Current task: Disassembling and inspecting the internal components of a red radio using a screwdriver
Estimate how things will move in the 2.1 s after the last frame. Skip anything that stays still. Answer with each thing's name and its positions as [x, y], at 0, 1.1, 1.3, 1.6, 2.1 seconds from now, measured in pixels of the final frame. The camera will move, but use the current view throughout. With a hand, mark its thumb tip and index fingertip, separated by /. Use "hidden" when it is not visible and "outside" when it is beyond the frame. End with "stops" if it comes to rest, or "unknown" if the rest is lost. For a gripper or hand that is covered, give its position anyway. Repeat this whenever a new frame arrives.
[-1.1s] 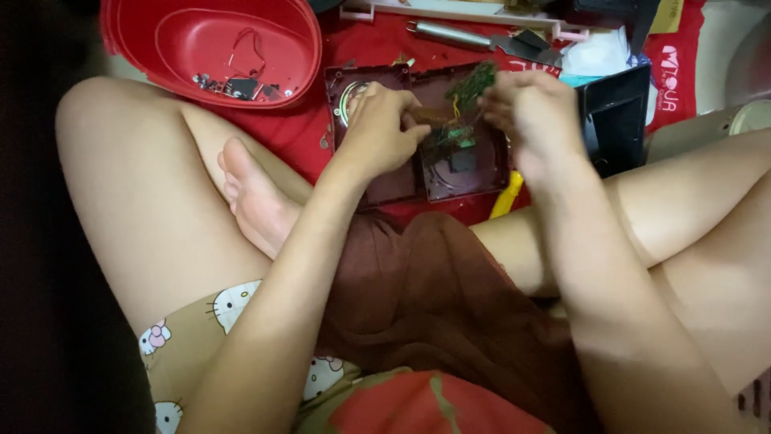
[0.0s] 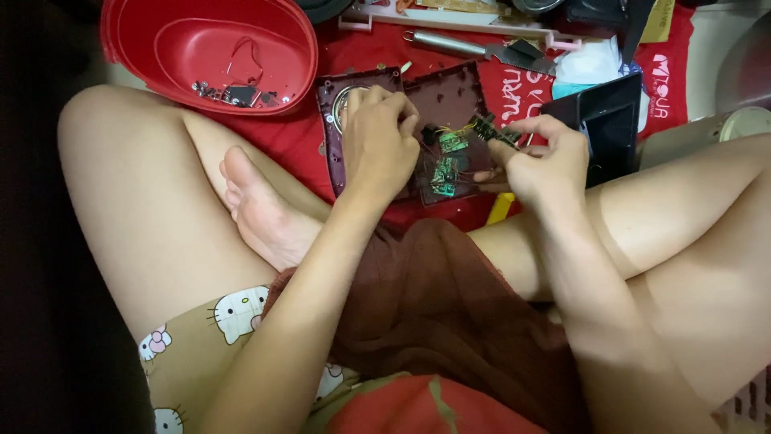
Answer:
green circuit board with wired parts: [492, 130] [512, 80] [490, 50] [456, 50] [440, 63]
left hand: [414, 120]/[414, 126] [448, 89]/[443, 109] [422, 64]/[425, 91] [400, 50]/[403, 63] [412, 88]/[399, 65]
right hand: [482, 144]/[498, 128] [515, 100]/[531, 71] [496, 65]/[503, 44] [470, 57]/[473, 53] [455, 65]/[463, 52]

